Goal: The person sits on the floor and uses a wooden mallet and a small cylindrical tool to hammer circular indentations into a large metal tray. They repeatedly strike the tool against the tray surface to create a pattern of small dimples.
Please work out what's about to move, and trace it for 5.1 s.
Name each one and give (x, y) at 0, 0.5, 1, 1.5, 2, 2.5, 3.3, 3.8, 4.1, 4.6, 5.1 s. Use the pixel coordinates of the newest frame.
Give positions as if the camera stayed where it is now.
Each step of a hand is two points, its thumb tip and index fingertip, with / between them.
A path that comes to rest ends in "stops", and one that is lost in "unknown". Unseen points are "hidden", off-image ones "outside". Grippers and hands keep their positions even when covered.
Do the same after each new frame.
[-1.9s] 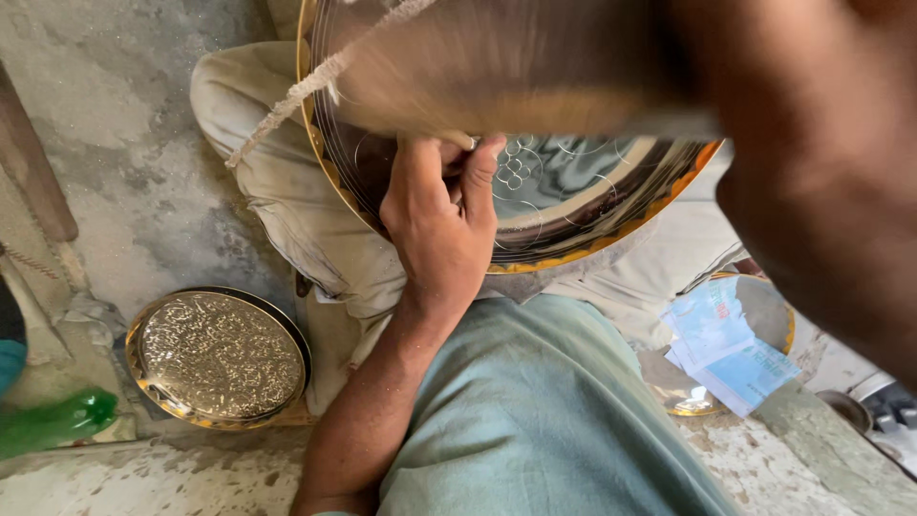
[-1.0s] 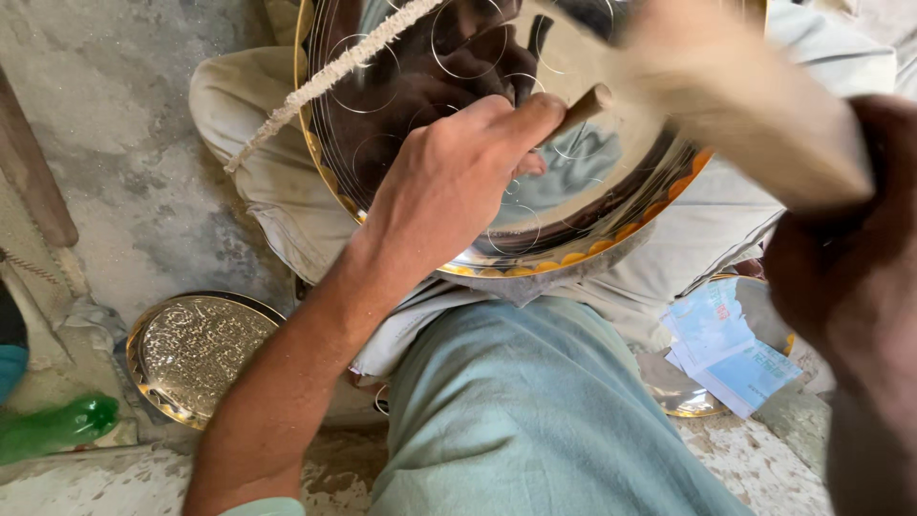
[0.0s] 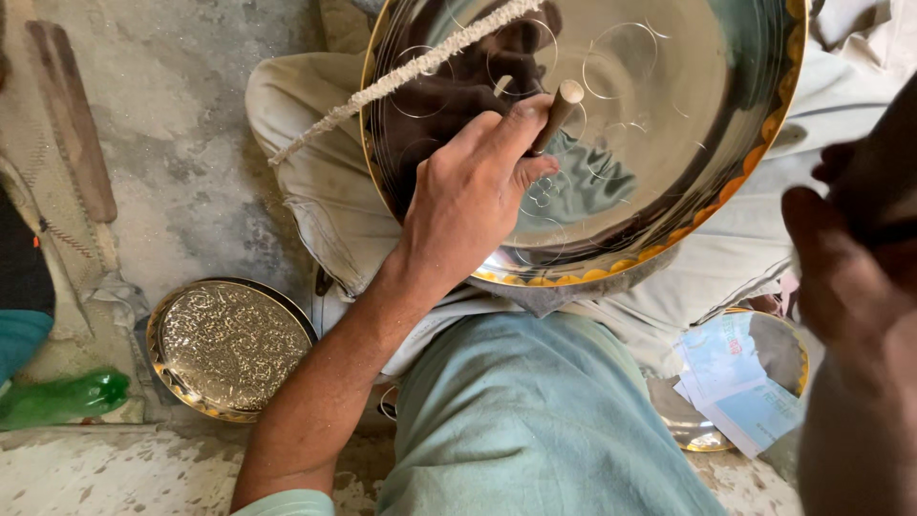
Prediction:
wooden mallet bar: (881, 179) (563, 130) (495, 140) (706, 109) (720, 269) (854, 223) (679, 147) (616, 203) (546, 203) (621, 182) (792, 194)
small cylindrical punch: (555, 119) (548, 129) (542, 138) (536, 148) (637, 213) (514, 134) (501, 162) hidden hidden hidden (598, 157)
left hand: (562, 163)/(552, 98) (508, 178)/(473, 161) (510, 183)/(482, 182) (560, 178)/(529, 138) (576, 201)/(599, 194) (543, 166)/(517, 107) (535, 176)/(499, 143) (519, 198)/(479, 190) (499, 215)/(499, 215) (518, 197)/(506, 199) (564, 182)/(590, 145)
right hand: (799, 211)/(845, 168) (723, 150)/(676, 54) (681, 138)/(633, 65) (786, 143)/(766, 83) (709, 299)/(751, 268) (754, 276)/(837, 239) (764, 138)/(704, 43) (768, 166)/(692, 62) (734, 169)/(678, 85) (755, 172)/(728, 100) (798, 234)/(805, 193)

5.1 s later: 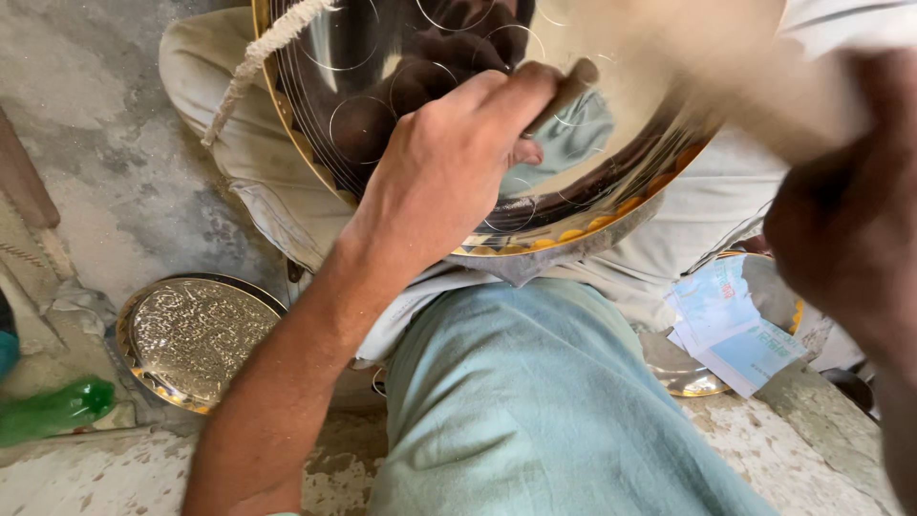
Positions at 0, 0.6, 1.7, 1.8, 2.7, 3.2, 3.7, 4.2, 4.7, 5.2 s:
wooden mallet bar: (788, 107) (699, 237) (613, 290) (613, 290) outside outside outside (773, 171) (782, 229) (813, 243)
small cylindrical punch: (562, 95) (617, 182) (460, 127) (405, 127) (434, 91) (433, 111) (489, 117) (547, 122) (607, 128) (619, 148)
left hand: (527, 128)/(551, 80) (554, 163)/(583, 155) (472, 155)/(451, 114) (447, 141)/(414, 117) (473, 107)/(442, 103) (477, 121)/(444, 123) (472, 137)/(436, 131) (461, 155)/(461, 156) (563, 139)/(612, 103) (561, 144)/(598, 133)
right hand: (791, 162)/(799, 114) (665, 258)/(715, 229) unknown

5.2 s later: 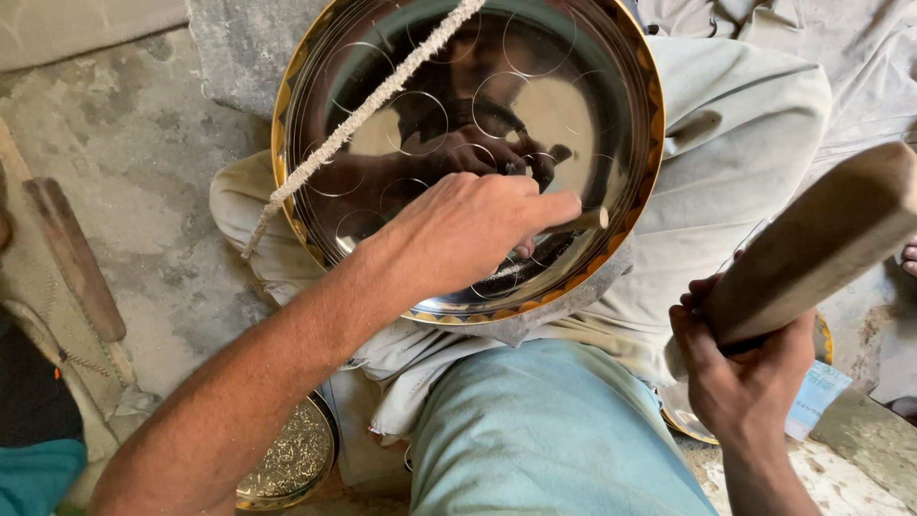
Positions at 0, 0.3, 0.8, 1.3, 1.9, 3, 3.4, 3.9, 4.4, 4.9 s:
wooden mallet bar: (774, 280) (692, 268) (737, 177) (525, 170) (708, 191) (765, 289) (736, 268) (743, 163) (669, 176) (526, 179)
small cylindrical punch: (573, 222) (566, 218) (428, 214) (474, 209) (529, 203) (571, 208) (585, 224) (513, 190) (437, 209) (452, 211)
left hand: (524, 225)/(553, 213) (519, 221)/(543, 212) (468, 223)/(440, 211) (470, 230)/(437, 225) (508, 224)/(531, 195) (530, 219)/(572, 185) (528, 227)/(572, 214) (508, 223)/(507, 177) (474, 213)/(446, 208) (475, 244)/(465, 263)
right hand: (690, 305)/(752, 271) (700, 295)/(729, 250) (737, 222)/(763, 154) (576, 157)/(526, 79) (749, 231)/(747, 160) (737, 294)/(787, 271) (736, 286)/(765, 248) (731, 207)/(764, 143) (746, 210)/(711, 127) (633, 174)/(541, 80)

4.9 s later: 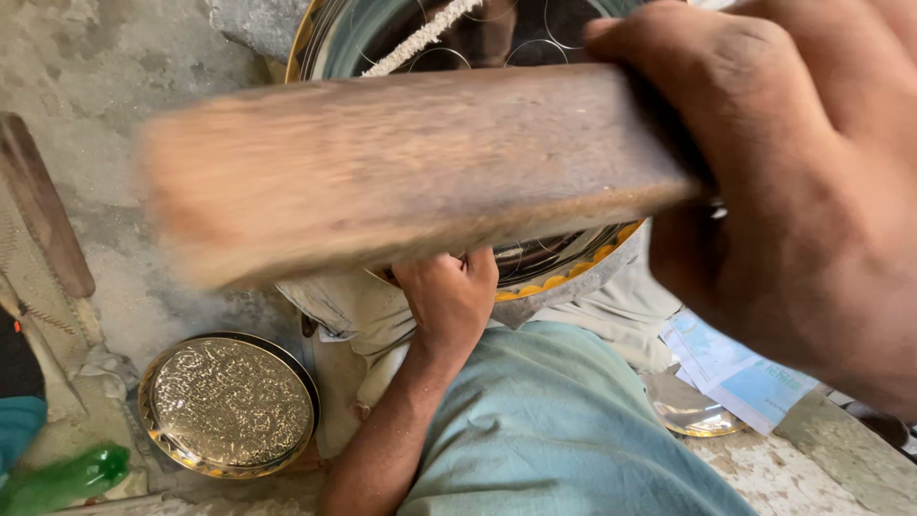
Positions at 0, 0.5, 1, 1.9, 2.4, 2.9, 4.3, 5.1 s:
wooden mallet bar: (587, 143) (670, 104) (755, 212) (765, 261) (764, 207) (690, 114) (755, 75) (790, 234)
small cylindrical punch: (475, 180) (488, 184) (585, 186) (581, 155) (590, 172) (491, 175) (520, 158) (555, 143)
left hand: (485, 221)/(474, 239) (517, 194)/(491, 183) (530, 200)/(581, 175) (559, 175)/(590, 130) (536, 179)/(584, 154) (520, 181)/(491, 165) (536, 194)/(520, 151) (556, 175)/(557, 130)
right hand: (693, 149)/(625, 30) (735, 146)/(695, 71) (773, 244)/(789, 186) (716, 286)/(762, 266) (763, 229)/(803, 178) (775, 139)/(739, 72) (786, 118)/(761, 22) (760, 252)/(806, 219)

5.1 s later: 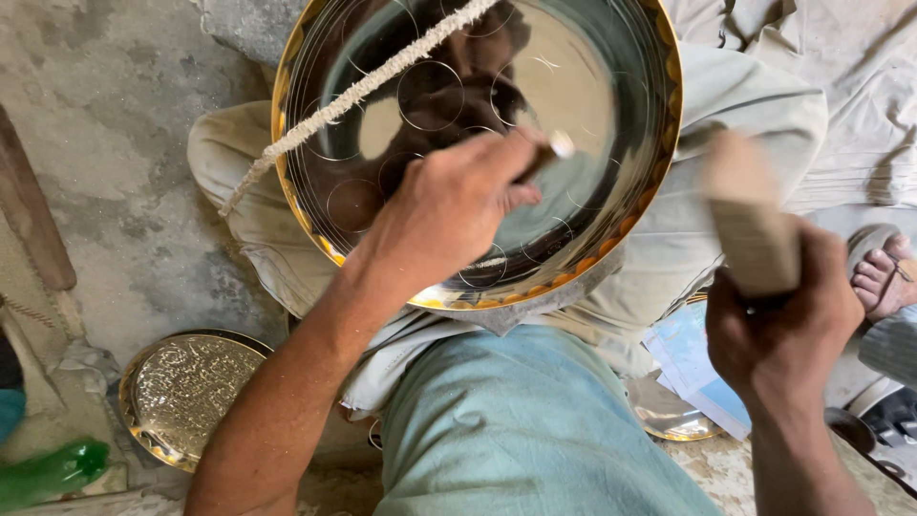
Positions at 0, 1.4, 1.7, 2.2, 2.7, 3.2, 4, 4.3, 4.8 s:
wooden mallet bar: (759, 251) (627, 137) (574, 172) (508, 186) (657, 80) (719, 137) (761, 258) (753, 264) (667, 307)
small cylindrical punch: (542, 158) hidden hidden hidden (471, 171) (517, 169) (566, 176) (588, 196) (600, 243)
left hand: (542, 188)/(544, 146) (488, 192)/(463, 180) (477, 215)/(453, 210) (473, 231)/(469, 229) (510, 188)/(480, 184) (537, 196)/(511, 167) (541, 197)/(571, 152) (522, 188)/(580, 180) (562, 212)/(587, 214)
right hand: (731, 267)/(774, 238) (728, 163)/(668, 75) (656, 169)/(572, 65) (608, 197)/(524, 73) (748, 132)/(670, 29) (798, 171)/(765, 95) (699, 290)/(747, 261) (701, 290)/(757, 265) (655, 332)/(689, 305)

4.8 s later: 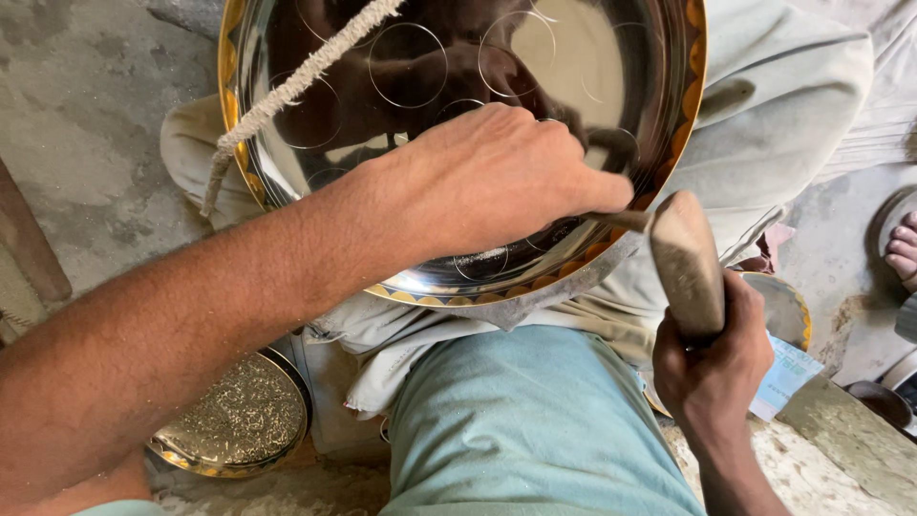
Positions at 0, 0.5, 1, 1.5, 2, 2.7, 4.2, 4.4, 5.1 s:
wooden mallet bar: (692, 287) (794, 295) (760, 183) (786, 132) (777, 184) (741, 192) (704, 162) outside (794, 207)
small cylindrical punch: (613, 218) (619, 201) (590, 137) (497, 151) (583, 144) (585, 166) (267, 223) (363, 269) (502, 88)
large gold-rimmed metal tray: (461, 79) (461, 79) (461, 79) (461, 79) (461, 79) (461, 79) (469, 105) (477, 99) (484, 91)
left hand: (567, 184)/(598, 184) (558, 164)/(604, 163) (523, 148)/(575, 122) (526, 166)/(512, 122) (516, 146)/(570, 130) (523, 154)/(597, 143) (321, 235)/(298, 210) (402, 267)/(385, 266) (517, 140)/(509, 62)
right hand: (679, 315)/(718, 283) (706, 288)/(793, 266) (748, 223)/(787, 152) (784, 185)/(831, 129) (777, 227)/(823, 171) (752, 250)/(786, 195) (646, 200)/(697, 162) (673, 95)/(730, 40) (705, 245)/(759, 206)

